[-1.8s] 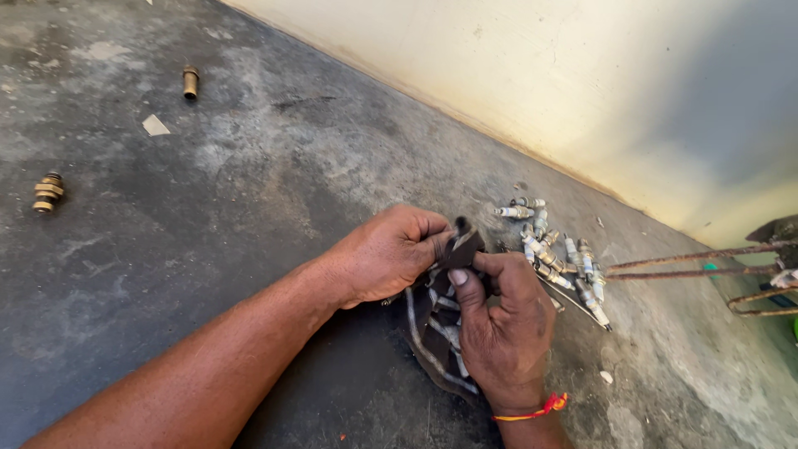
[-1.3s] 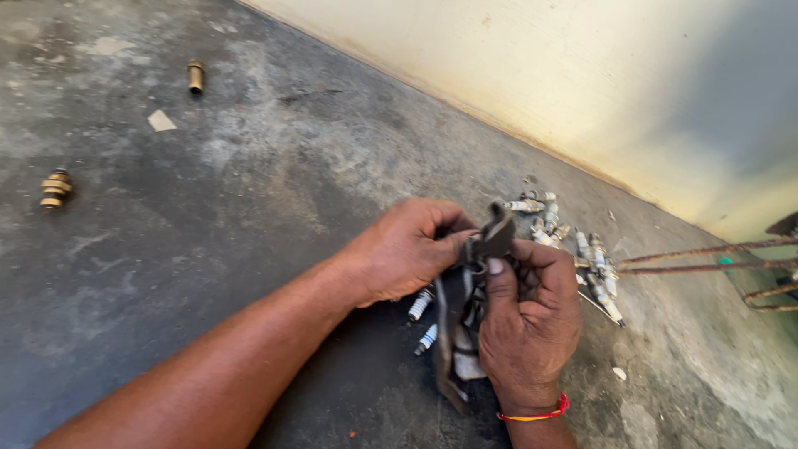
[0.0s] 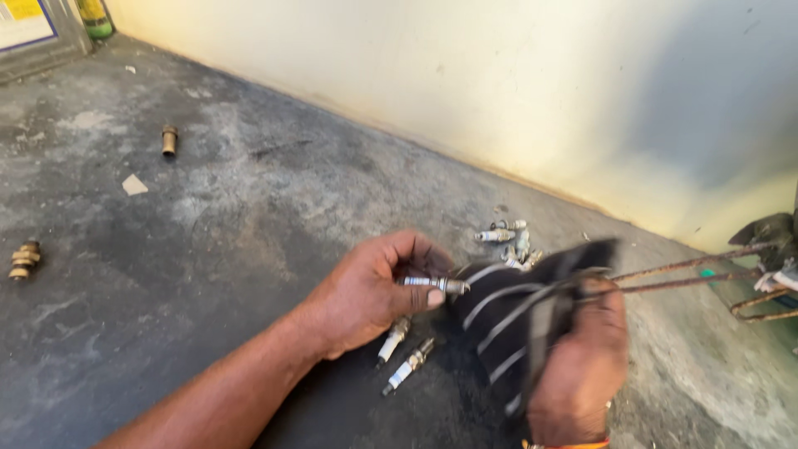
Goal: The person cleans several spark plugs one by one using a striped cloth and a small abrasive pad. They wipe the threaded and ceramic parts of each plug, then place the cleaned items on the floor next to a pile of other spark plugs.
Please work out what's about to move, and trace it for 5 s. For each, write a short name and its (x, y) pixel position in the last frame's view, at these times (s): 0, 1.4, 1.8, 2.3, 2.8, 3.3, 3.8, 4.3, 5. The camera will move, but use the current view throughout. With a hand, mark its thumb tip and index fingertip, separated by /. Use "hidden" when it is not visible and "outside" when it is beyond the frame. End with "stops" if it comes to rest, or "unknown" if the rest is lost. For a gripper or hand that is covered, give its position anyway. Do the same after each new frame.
dark striped cloth: (524, 318) (475, 314) (448, 296) (454, 288) (448, 293) (472, 319) (456, 295) (459, 309) (464, 305)
white ceramic spark plug: (435, 286) (449, 276) (432, 275) (437, 266) (447, 276) (457, 287) hidden hidden hidden
left hand: (443, 298)/(449, 272) (449, 287)/(449, 276) (459, 275)/(455, 267) (455, 273)/(438, 278) (452, 271)/(450, 287) (473, 299)/(458, 293) (455, 271)/(448, 276) (462, 279)/(455, 287) (463, 275)/(446, 291)
right hand: (579, 291)/(568, 266) (520, 282)/(515, 279) (432, 298)/(468, 276) (448, 291)/(464, 276) (447, 292)/(460, 279) (495, 278)/(501, 272) (457, 294)/(477, 270) (474, 286)/(484, 273) (486, 282)/(504, 259)

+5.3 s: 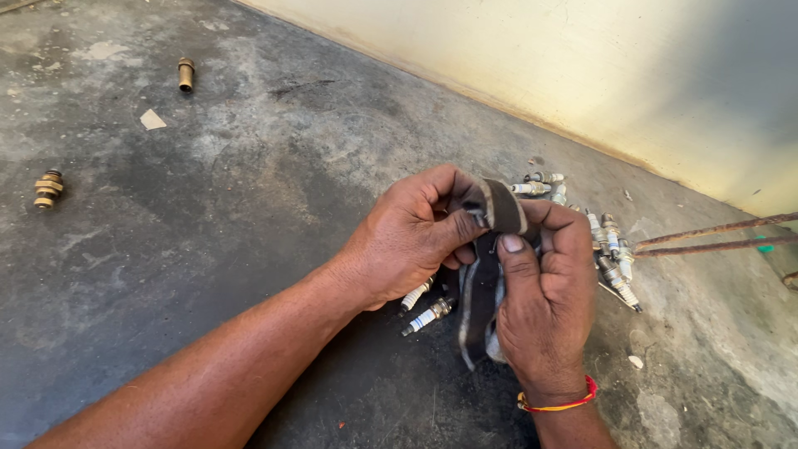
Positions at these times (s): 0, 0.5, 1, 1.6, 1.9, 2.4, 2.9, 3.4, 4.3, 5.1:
dark striped cloth: (486, 262) (481, 251) (509, 277) (485, 266) (500, 267) (496, 261) (501, 270) (491, 264) (602, 250) (491, 266)
left hand: (492, 211)/(485, 214) (489, 203)/(475, 233) (512, 245)/(484, 244) (495, 222)/(486, 234) (498, 236)/(494, 234) (500, 225)/(484, 243) (500, 241)/(500, 238) (483, 224)/(481, 232) (469, 213)/(478, 215) (483, 227)/(467, 239)
right hand: (510, 237)/(522, 209) (497, 239)/(518, 219) (531, 224)/(550, 214) (507, 236)/(526, 208) (518, 229)/(533, 215) (514, 229)/(546, 209) (517, 228)/(531, 215) (509, 238)/(529, 207) (714, 241)/(672, 214) (498, 239)/(510, 231)

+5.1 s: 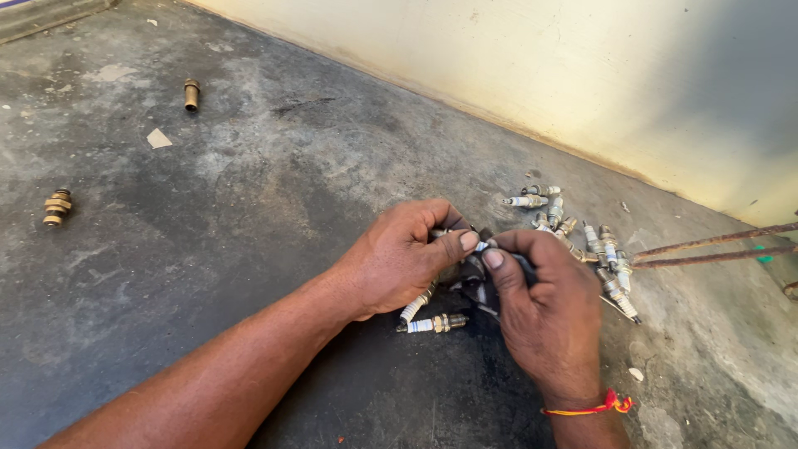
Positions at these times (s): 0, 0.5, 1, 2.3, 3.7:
dark striped cloth: (484, 277) (528, 289) (606, 286) (606, 286) (523, 276)
white ceramic spark plug: (471, 243) (455, 231) (461, 249) (462, 237) (458, 246)
left hand: (475, 239)/(461, 251) (459, 233)/(447, 230) (468, 256)/(463, 243) (471, 231)/(449, 234) (464, 230)/(434, 256)
right hand: (491, 250)/(503, 243) (572, 258)/(588, 231) (475, 267)/(479, 263) (478, 246)/(482, 261) (541, 237)/(544, 240)

